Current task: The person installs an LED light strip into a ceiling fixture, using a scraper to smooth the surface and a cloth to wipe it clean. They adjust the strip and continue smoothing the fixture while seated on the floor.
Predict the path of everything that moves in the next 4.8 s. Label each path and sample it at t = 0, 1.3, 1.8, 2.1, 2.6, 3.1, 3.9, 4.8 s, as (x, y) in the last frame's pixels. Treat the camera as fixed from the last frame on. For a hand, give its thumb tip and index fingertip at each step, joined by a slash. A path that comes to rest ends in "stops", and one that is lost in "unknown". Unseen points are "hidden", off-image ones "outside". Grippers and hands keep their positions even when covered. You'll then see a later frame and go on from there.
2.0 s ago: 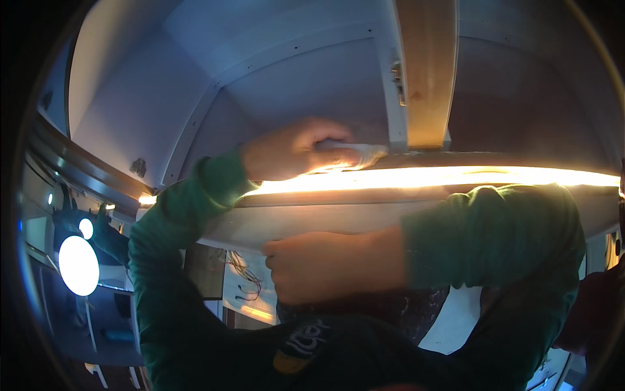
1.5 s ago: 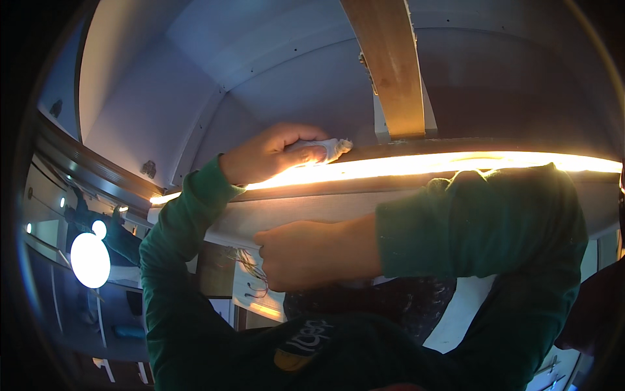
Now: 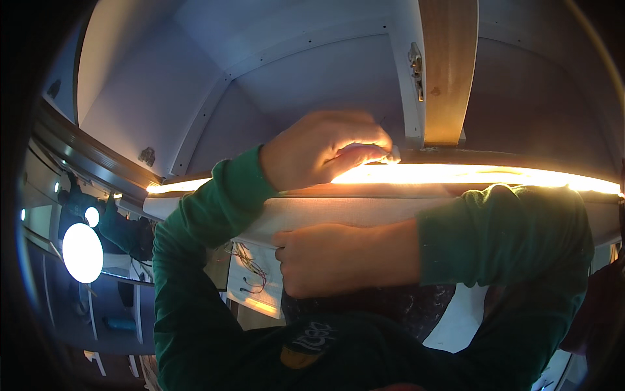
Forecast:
white cloth: (371, 153) (392, 144) (267, 151) (330, 149) (343, 147) (339, 144) (260, 160) (272, 183)
left hand: (383, 155)/(394, 151) (396, 154)/(399, 150) (279, 157)/(283, 157) (327, 154)/(335, 151) (338, 151)/(346, 144) (340, 150)/(344, 147) (256, 163)/(261, 157) (265, 183)/(277, 178)
right hand: (311, 273)/(317, 270) (303, 276)/(310, 274) (310, 266)/(313, 264) (308, 274)/(310, 270) (305, 268)/(307, 264) (303, 271)/(305, 267) (341, 259)/(402, 217) (384, 223)/(402, 187)

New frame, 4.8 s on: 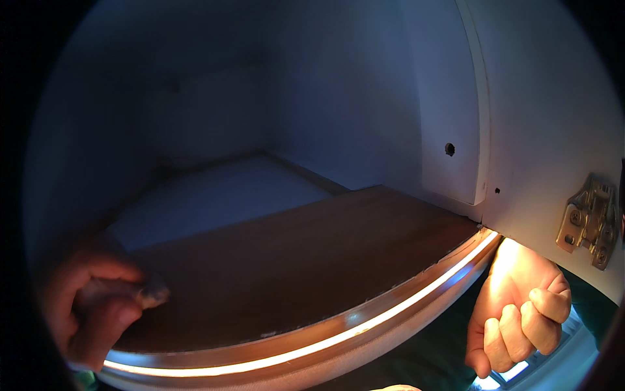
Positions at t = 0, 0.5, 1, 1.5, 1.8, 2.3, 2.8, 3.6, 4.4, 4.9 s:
white cloth: (132, 293) (142, 283) (192, 389) (227, 389) (431, 329) (430, 279) (342, 282) (443, 187) (430, 217) (281, 281)
left hand: (126, 305)/(127, 273) (186, 353)/(175, 313) (204, 331)/(216, 271) (206, 296)/(213, 246) (431, 236)/(407, 189) (418, 186)/(391, 146) (333, 177)/(303, 146) (426, 130)/(393, 105) (421, 146)/(382, 116) (301, 163)/(257, 144)
right hand: (462, 387)/(482, 362) (418, 317)/(422, 278) (444, 232)/(435, 236) (407, 246)/(408, 245) (348, 234)/(348, 232) (343, 232)/(343, 229) (339, 241)/(338, 239) (334, 233)/(334, 228) (333, 235)/(334, 232) (332, 234)/(332, 232)

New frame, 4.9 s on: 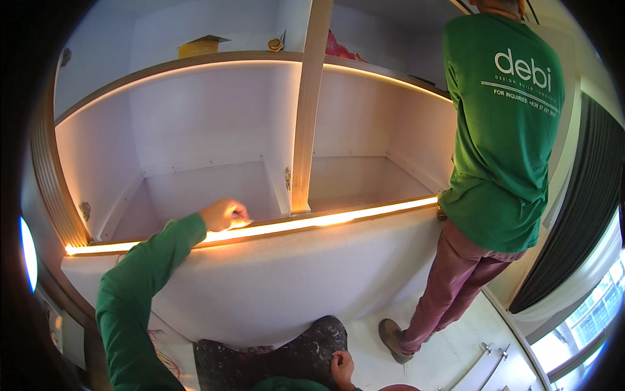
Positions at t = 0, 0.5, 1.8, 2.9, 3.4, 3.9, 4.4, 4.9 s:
white cloth: (239, 221) (213, 227) (215, 372) stops
left hand: (250, 223)/(244, 225) (224, 227)/(218, 228) outside (153, 266)/(134, 247) (140, 222)/(139, 217) (165, 197)/(156, 195) (170, 186)/(166, 184) (191, 215)/(181, 217)
right hand: (336, 357)/(335, 356) (337, 357)/(336, 356) (213, 362)/(214, 356) (370, 359)/(372, 359) outside outside outside outside

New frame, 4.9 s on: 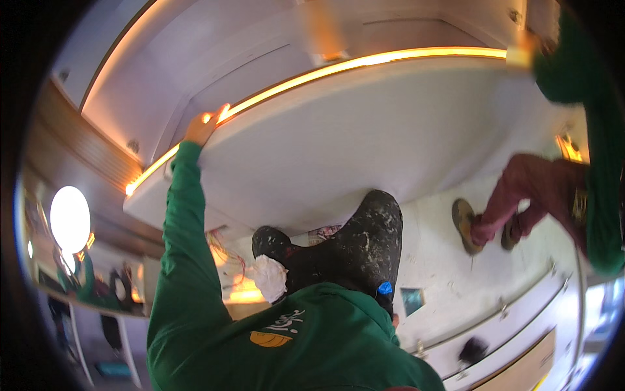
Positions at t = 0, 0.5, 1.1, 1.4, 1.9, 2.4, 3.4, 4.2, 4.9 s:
small metal scraper blade: (415, 306) (462, 257) (384, 73) (310, 61) (325, 67) (314, 73) (311, 77) (254, 106) (296, 87)
left hand: (224, 110)/(220, 118) (231, 114)/(222, 127) (232, 73)/(226, 83) (232, 81)/(229, 90) (232, 79)/(227, 90) (232, 80)/(228, 89) (234, 82)/(228, 91) (234, 84)/(228, 93) (231, 89)/(225, 98)
right hand: (389, 312)/(390, 315) (459, 268)/(464, 261) (381, 84)/(373, 75) (315, 60)/(306, 61) (326, 58)/(316, 65) (314, 69)/(315, 73) (306, 85)/(307, 86) (258, 104)/(259, 103) (294, 89)/(294, 86)

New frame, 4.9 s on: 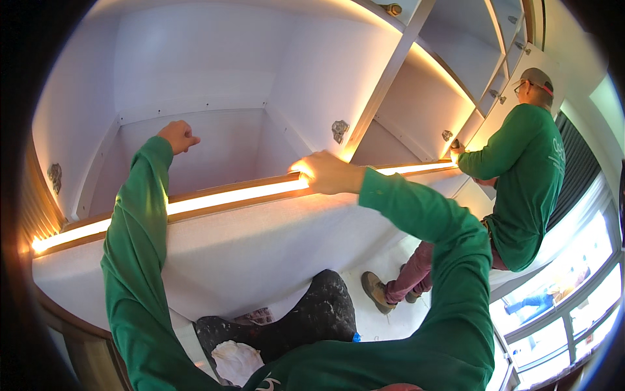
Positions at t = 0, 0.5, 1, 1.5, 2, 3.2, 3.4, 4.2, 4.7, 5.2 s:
small metal scraper blade: (296, 174) (274, 177) (262, 178) (253, 179) (292, 175) (272, 180) (282, 174) (298, 172) (285, 172) (286, 172)
left hand: (197, 138)/(185, 146) (199, 139)/(186, 146) (203, 137)/(189, 144) (204, 134)/(190, 142) (208, 132)/(192, 140) (213, 132)/(196, 139) (208, 133)/(191, 139) (214, 134)/(198, 142) (214, 130)/(198, 138) (217, 130)/(201, 137)
right hand: (301, 178)/(291, 171) (285, 181)/(274, 179) (276, 181)/(267, 179) (272, 184)/(262, 179) (298, 178)/(303, 179) (284, 184)/(279, 179) (293, 177)/(282, 171) (303, 170)/(297, 167) (291, 172)/(283, 168) (290, 174)/(280, 169)

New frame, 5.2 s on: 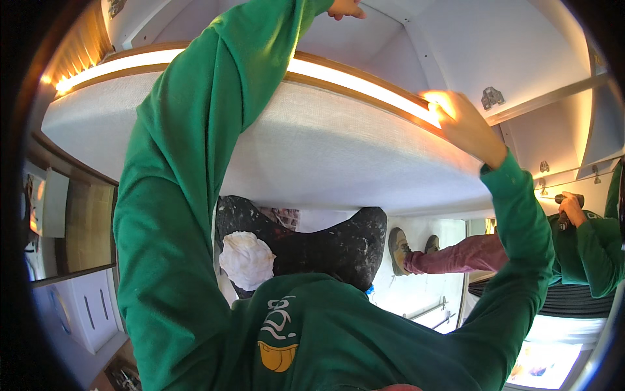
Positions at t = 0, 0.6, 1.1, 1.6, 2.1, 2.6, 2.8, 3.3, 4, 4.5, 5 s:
small metal scraper blade: (425, 100) (405, 87) (441, 110) (428, 103) (463, 117) (440, 51) (426, 60) (423, 91) (438, 106) (436, 112) (445, 115)
left hand: (357, 16)/(333, 14) (358, 18)/(334, 16) (357, 16)/(334, 14) (361, 17)/(337, 15) (396, 26)/(371, 23) (446, 50)/(450, 46) (427, 57)/(429, 56) (427, 99)/(419, 98) (440, 116)/(432, 106) (431, 114)/(435, 109) (429, 114)/(433, 109)
right hand: (431, 105)/(418, 92) (417, 97)/(404, 84) (448, 118)/(436, 105) (437, 112)/(425, 97) (472, 119)/(461, 107) (449, 57)/(435, 43) (480, 117)/(478, 98) (378, 252)/(385, 247) (372, 248)/(374, 244) stops

